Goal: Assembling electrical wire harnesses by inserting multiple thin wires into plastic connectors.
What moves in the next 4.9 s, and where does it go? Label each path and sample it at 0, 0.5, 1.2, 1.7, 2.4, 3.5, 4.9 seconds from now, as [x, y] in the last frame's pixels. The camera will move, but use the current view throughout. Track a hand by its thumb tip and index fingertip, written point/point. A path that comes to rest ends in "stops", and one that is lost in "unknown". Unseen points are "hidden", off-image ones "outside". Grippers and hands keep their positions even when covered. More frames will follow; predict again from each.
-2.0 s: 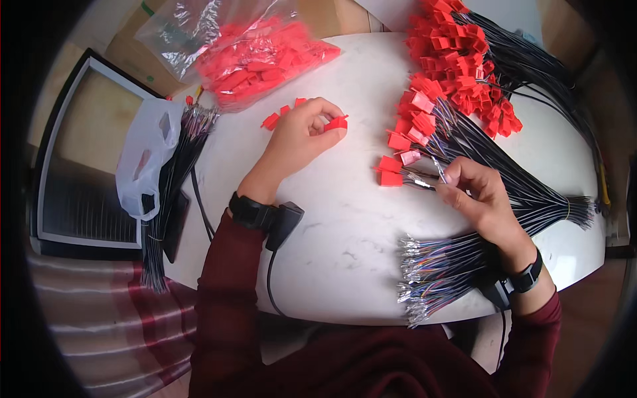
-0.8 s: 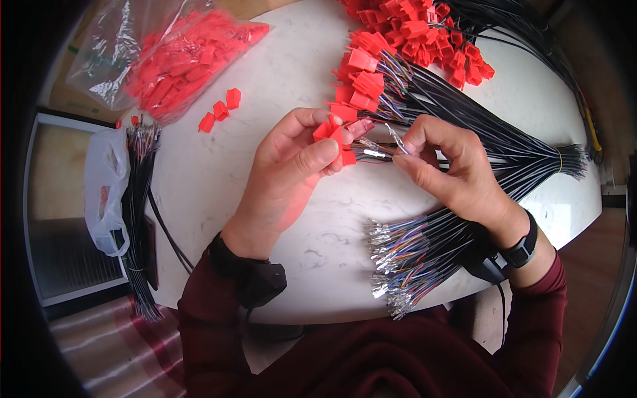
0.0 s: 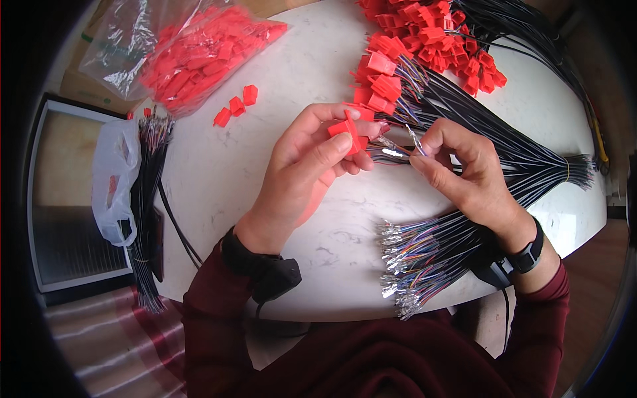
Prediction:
red plastic connector: [345, 134] [363, 146] [373, 154] [380, 159] [371, 166] [368, 163] [383, 165]
black cable with thin colored wires: [421, 150] [425, 153] [424, 161] [421, 164] [409, 171] [405, 165] [427, 176]
left hand: [347, 136]/[356, 113] [353, 149]/[361, 122] [374, 159]/[371, 133] [384, 169]/[379, 143] [396, 173]/[398, 160] [392, 167]/[391, 156] [383, 174]/[393, 150]
right hand: [418, 163]/[427, 161] [423, 165]/[431, 160] [421, 173]/[425, 161] [421, 174]/[425, 167] [409, 182]/[408, 178] [418, 166]/[410, 167] [437, 162]/[444, 161]

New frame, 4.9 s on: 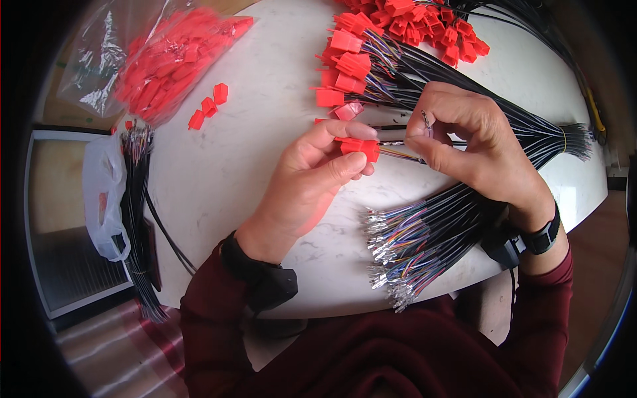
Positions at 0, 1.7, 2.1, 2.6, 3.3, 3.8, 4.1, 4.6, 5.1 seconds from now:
black cable with thin colored wires: [408, 156] [404, 164] [399, 157] [399, 156] [408, 152] [408, 158] [406, 163] [398, 163] [396, 162]
right hand: [418, 139]/[425, 138] [413, 154]/[419, 148] [403, 159]/[407, 154] [398, 146]/[397, 141] [413, 111]/[403, 120] [415, 138]/[416, 130] [418, 156]/[417, 148] [408, 159]/[408, 151] [400, 154]/[400, 146]

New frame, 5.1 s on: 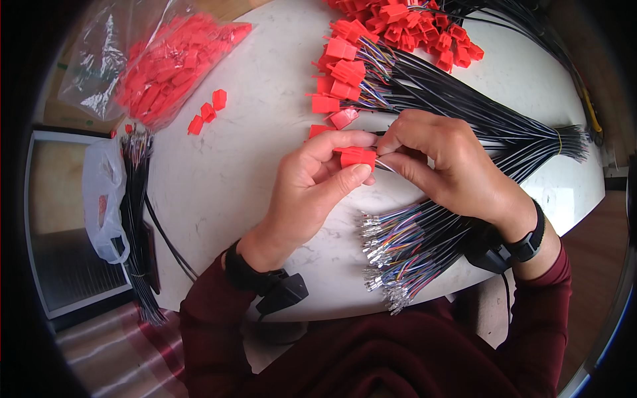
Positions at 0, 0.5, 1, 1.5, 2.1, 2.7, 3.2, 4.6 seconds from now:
red plastic connector: [358, 157] [354, 158] [355, 161] [359, 165] [356, 160] [355, 161] [358, 142] [367, 137]
black cable with thin colored wires: [388, 166] [390, 165] [390, 167] [392, 171] [391, 167] [390, 170] [393, 149] [395, 149]
left hand: [365, 168]/[370, 138] [359, 167]/[369, 141] [362, 171]/[368, 146] [365, 178]/[371, 153] [362, 169]/[358, 144] [363, 174]/[358, 149] [359, 158]/[351, 125] [363, 162]/[362, 151]
right hand: [392, 159]/[392, 150] [396, 158]/[397, 147] [394, 161]/[398, 153] [396, 165]/[400, 162] [391, 159]/[394, 155] [390, 162]/[393, 158] [394, 154]/[399, 146] [388, 153]/[395, 146]

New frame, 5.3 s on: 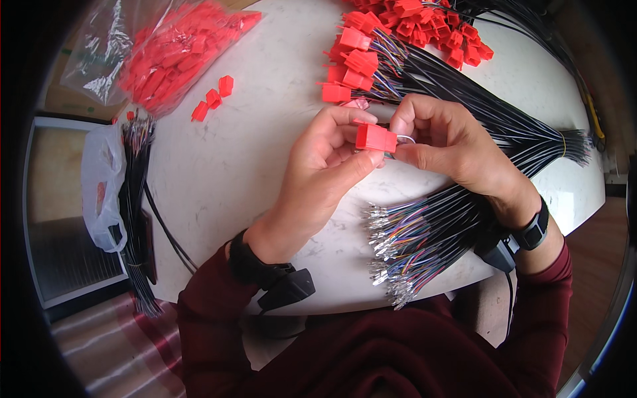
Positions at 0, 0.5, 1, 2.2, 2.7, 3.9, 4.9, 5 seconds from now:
red plastic connector: [376, 138] [376, 147] [384, 123] [395, 124] [397, 117] [404, 110] [375, 149] [374, 149]
black cable with thin colored wires: [404, 145] [405, 149] [401, 150] [408, 157] [409, 152] [417, 155] stops
left hand: [374, 152]/[369, 115] [374, 157]/[369, 124] [377, 152]/[365, 119] [382, 160]/[379, 137] [364, 140]/[368, 130] [374, 156]/[376, 142] [381, 159]/[374, 138] [372, 161]/[371, 138]
right hand: [399, 153]/[399, 142] [395, 155]/[401, 149] [400, 147]/[402, 132] [401, 150]/[403, 135] [401, 142]/[400, 131] [406, 137]/[403, 125] [408, 138]/[392, 136] [411, 125]/[397, 125]

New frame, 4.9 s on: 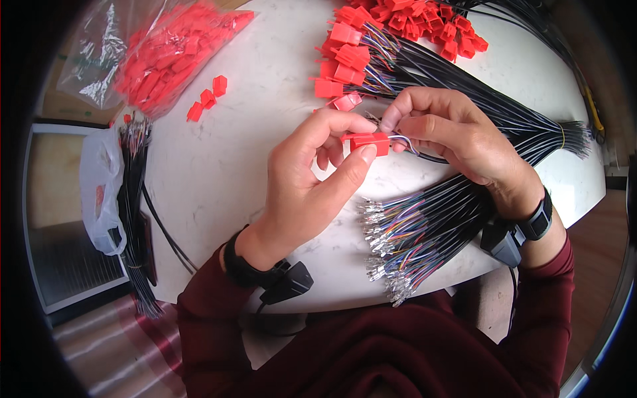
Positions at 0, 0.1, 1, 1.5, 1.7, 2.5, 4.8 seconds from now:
red plastic connector: [368, 143] [367, 143] [363, 165] [363, 164] [364, 164] [375, 173] [359, 149]
black cable with thin colored wires: [410, 147] [412, 144] [409, 157] [410, 158] [410, 161] [415, 165] [409, 169]
left hand: [375, 153]/[367, 131] [366, 155]/[364, 132] [367, 142]/[367, 144] [364, 142]/[370, 133] [364, 145]/[370, 136] [372, 180]/[386, 153] [373, 162]/[372, 139]
right hand: [402, 131]/[386, 130] [405, 117]/[390, 118] [397, 136]/[387, 131] [399, 144]/[392, 134] [392, 144]/[385, 140] [391, 138]/[388, 146] [412, 156]/[416, 151]

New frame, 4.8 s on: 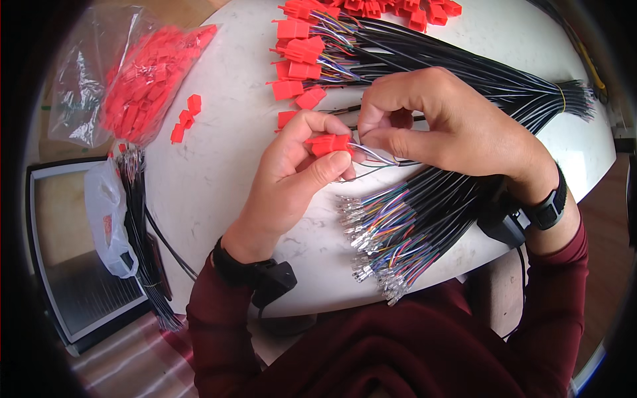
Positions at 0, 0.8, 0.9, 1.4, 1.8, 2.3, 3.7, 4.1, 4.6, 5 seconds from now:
black cable with thin colored wires: [383, 159] [370, 149] [362, 144] [354, 141] [355, 143] [350, 144] [354, 143] [357, 152] [360, 146] [371, 129]
left hand: [344, 158]/[343, 132] [334, 154]/[339, 130] [332, 151]/[333, 123] [322, 144]/[322, 121] [324, 148]/[321, 124] [328, 149]/[319, 128] [336, 155]/[324, 128] [338, 152]/[334, 135] [340, 153]/[329, 128] [332, 147]/[321, 121]
right hand: [384, 145]/[388, 138] [377, 135]/[374, 127] [374, 136]/[368, 124] [372, 137]/[362, 119] [373, 137]/[364, 120] [368, 142]/[368, 136] [377, 146]/[365, 129] [372, 149]/[366, 139] [371, 144]/[361, 131] [369, 105]/[366, 80]

